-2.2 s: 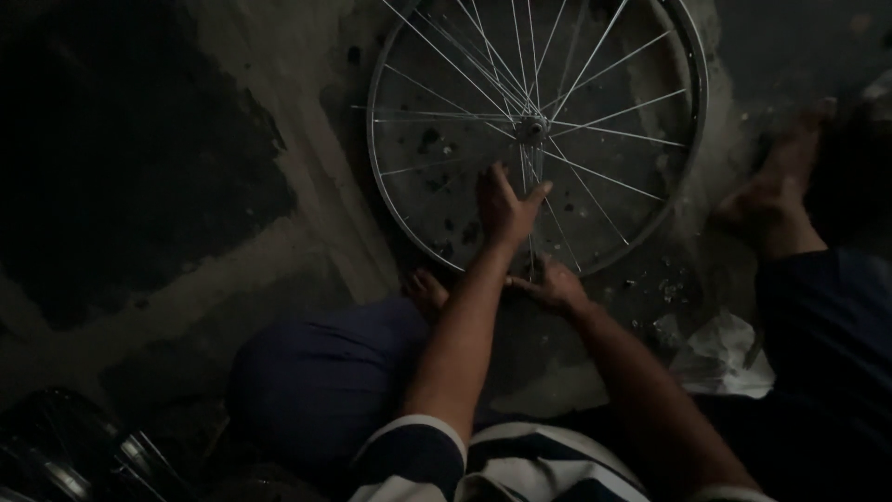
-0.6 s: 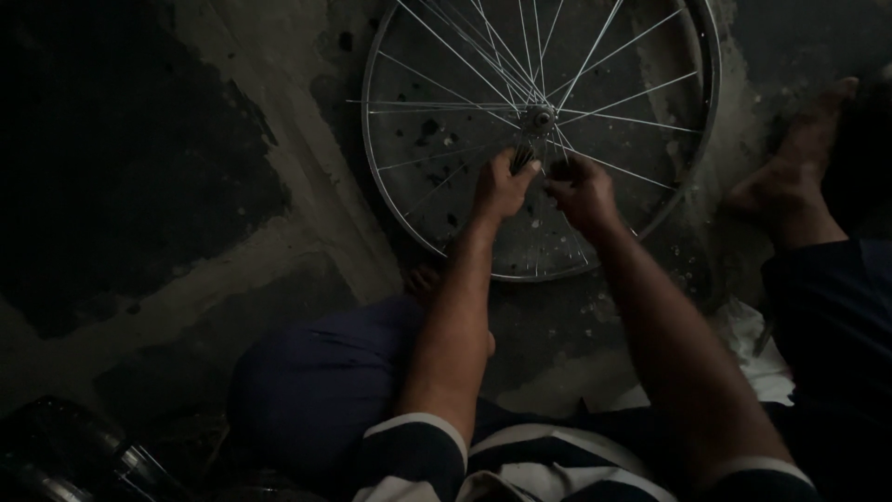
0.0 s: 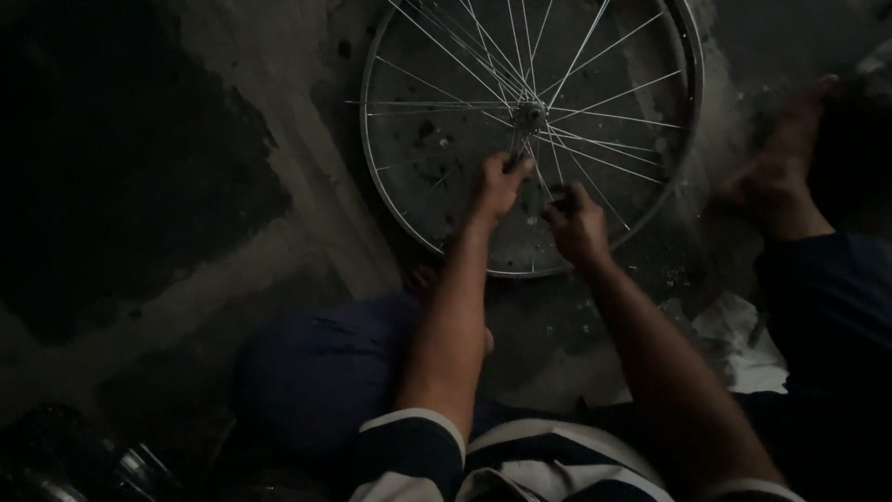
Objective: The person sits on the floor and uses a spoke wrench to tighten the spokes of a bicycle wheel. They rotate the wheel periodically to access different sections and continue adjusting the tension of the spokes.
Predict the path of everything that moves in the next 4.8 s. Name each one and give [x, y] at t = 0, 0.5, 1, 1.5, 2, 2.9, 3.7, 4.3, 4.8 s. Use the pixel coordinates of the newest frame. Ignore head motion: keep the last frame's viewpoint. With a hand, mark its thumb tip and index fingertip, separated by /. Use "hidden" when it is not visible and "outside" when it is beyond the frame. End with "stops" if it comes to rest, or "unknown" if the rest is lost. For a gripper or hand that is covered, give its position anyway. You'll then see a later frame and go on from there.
spoked bicycle wheel: [531, 113] [515, 108] [494, 103] [504, 109] [506, 111] [465, 102] [457, 104] stops
left hand: [533, 159]/[523, 170] [548, 178]/[552, 186] [550, 172]/[536, 179] [547, 181]/[526, 173] [546, 220]/[531, 210] [560, 213]/[548, 207] [572, 210]/[560, 203] [572, 202]/[561, 197] [567, 211]/[558, 205]
right hand: [547, 209]/[555, 193] [593, 250]/[584, 241] [607, 226]/[612, 204] [605, 211]/[621, 208] [594, 219]/[619, 197] [650, 229]/[663, 219] [664, 244]/[679, 242] [668, 239]/[687, 224] [674, 240]/[685, 230]

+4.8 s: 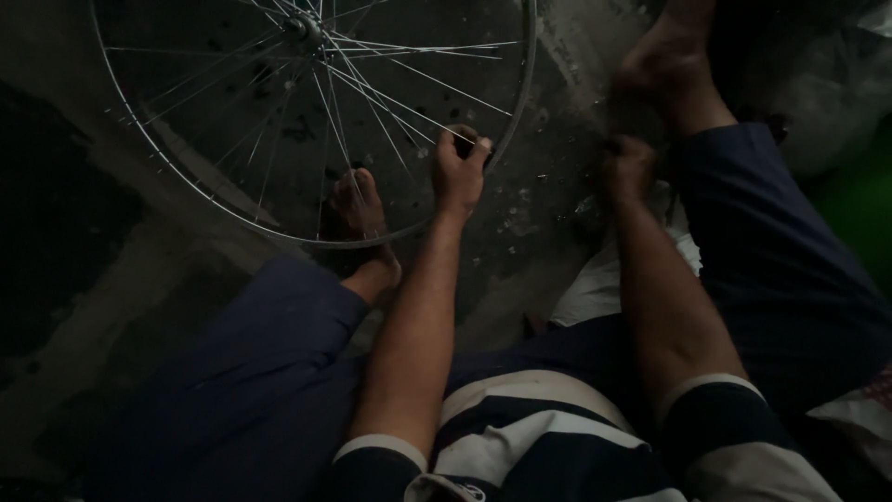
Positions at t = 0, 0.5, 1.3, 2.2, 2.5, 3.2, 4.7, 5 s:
left hand: [487, 142]/[476, 137] [488, 136]/[477, 131] [484, 128]/[474, 125] [503, 140]/[505, 127] [502, 143]/[504, 132] [493, 136]/[497, 126] [487, 124]/[474, 127] [474, 126]/[455, 116]
right hand: [608, 140]/[616, 127] [607, 148]/[619, 132] [570, 186]/[573, 179] [525, 136]/[517, 136] [513, 138]/[509, 137] [504, 142]/[503, 133] [505, 148]/[518, 135] [505, 151]/[504, 140]

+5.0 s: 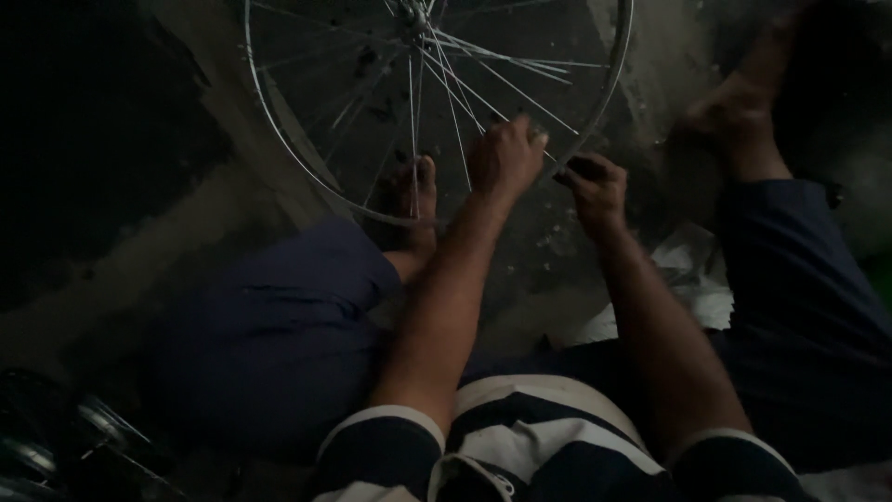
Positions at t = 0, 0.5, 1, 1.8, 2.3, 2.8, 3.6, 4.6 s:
spoked bicycle wheel: [429, 31] [432, 38] [430, 58] [438, 62] [444, 73] [441, 75] [460, 48] [424, 28]
left hand: [544, 139]/[528, 128] [550, 160]/[554, 140] [537, 174]/[543, 157] [541, 161]/[544, 147] [541, 167]/[545, 152] [529, 152]/[523, 130] [513, 169]/[503, 164] [531, 154]/[521, 145]
right hand: [567, 169]/[568, 159] [554, 183]/[561, 171] [543, 194]/[552, 182] [540, 179]/[545, 164] [544, 186]/[547, 175] [542, 178]/[543, 167] [560, 170]/[566, 156] [609, 212]/[613, 203]

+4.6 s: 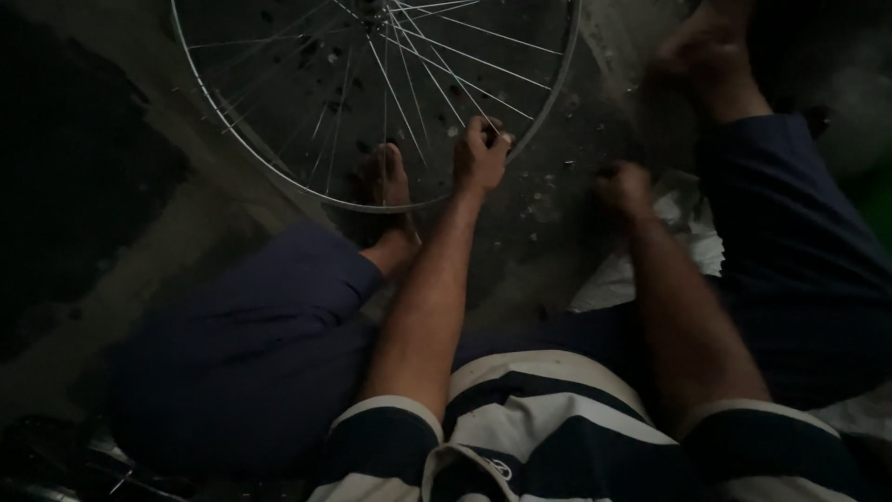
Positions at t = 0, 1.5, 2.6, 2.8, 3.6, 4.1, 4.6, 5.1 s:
right hand: [599, 182]/[602, 172] [621, 149]/[629, 146] [526, 141]/[520, 133] [517, 144]/[515, 130] [527, 146]/[541, 127] [520, 142]/[537, 132] [520, 149]/[519, 141] [605, 128]/[606, 117]

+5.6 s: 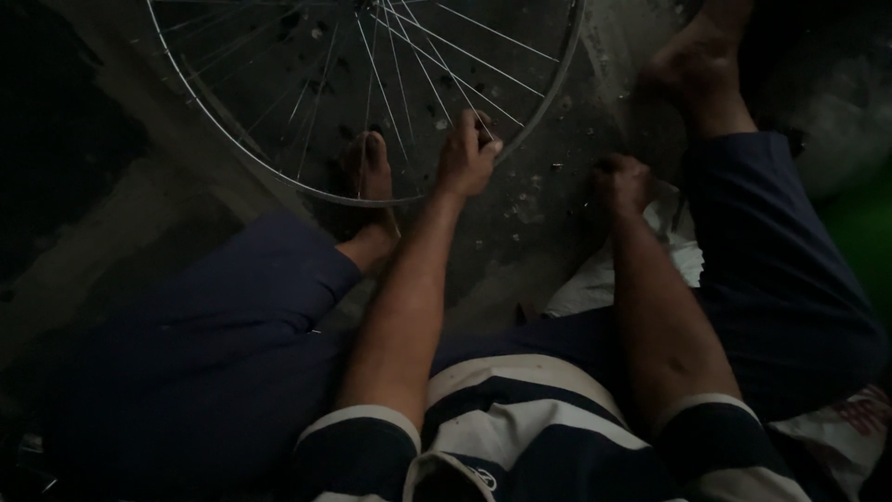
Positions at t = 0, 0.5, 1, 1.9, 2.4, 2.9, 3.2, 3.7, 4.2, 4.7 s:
spoked bicycle wheel: [365, 11] [370, 31] [373, 12] outside [396, 6] [389, 8] outside [410, 9] [411, 22] [398, 23]
left hand: [503, 139]/[487, 117] [513, 133]/[514, 129] [508, 140]/[506, 135] [535, 136]/[528, 130] [534, 144]/[534, 134] [521, 151]/[524, 138] [517, 149]/[518, 132] [407, 83]/[409, 92] [370, 67]/[369, 57] [389, 111]/[377, 120]
right hand: [598, 174]/[605, 161] [597, 179]/[601, 163] [572, 202]/[575, 205] [562, 168]/[557, 163] [555, 148]/[552, 142] [536, 156]/[532, 143] [525, 150]/[530, 142] [528, 185]/[500, 173] [508, 191]/[500, 180] [544, 165]/[526, 146]

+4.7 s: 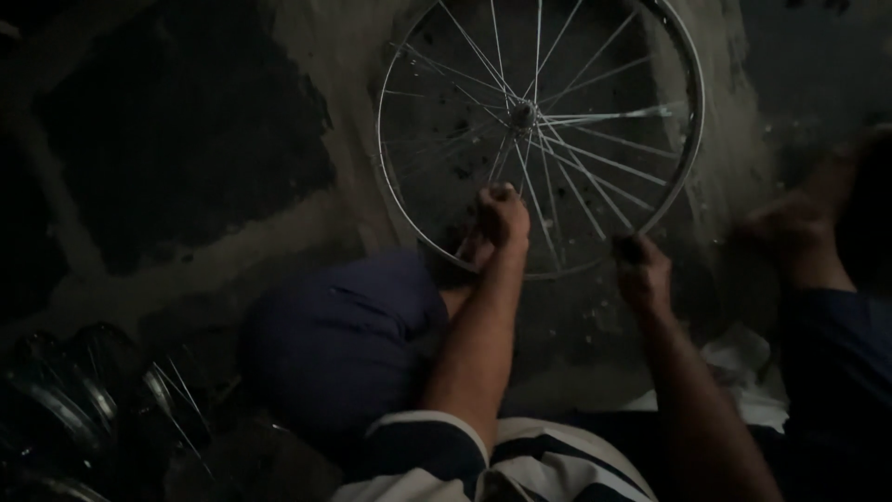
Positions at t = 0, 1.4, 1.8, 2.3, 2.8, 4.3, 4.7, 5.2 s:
spoked bicycle wheel: [534, 120] [531, 110] [524, 107] [516, 109] [516, 115] [525, 110] [529, 103] [524, 102]
left hand: [507, 183]/[494, 188] [586, 194]/[576, 193] [570, 203]/[559, 201] [601, 224]/[593, 223] [601, 226]/[593, 226] [605, 224]/[598, 224] [608, 238]/[613, 221] [606, 238]/[618, 222]
right hand: [635, 259]/[620, 239] [655, 241]/[638, 221] [635, 229]/[631, 216] [626, 254]/[635, 244] [611, 252]/[626, 245] [613, 248]/[611, 242] stops

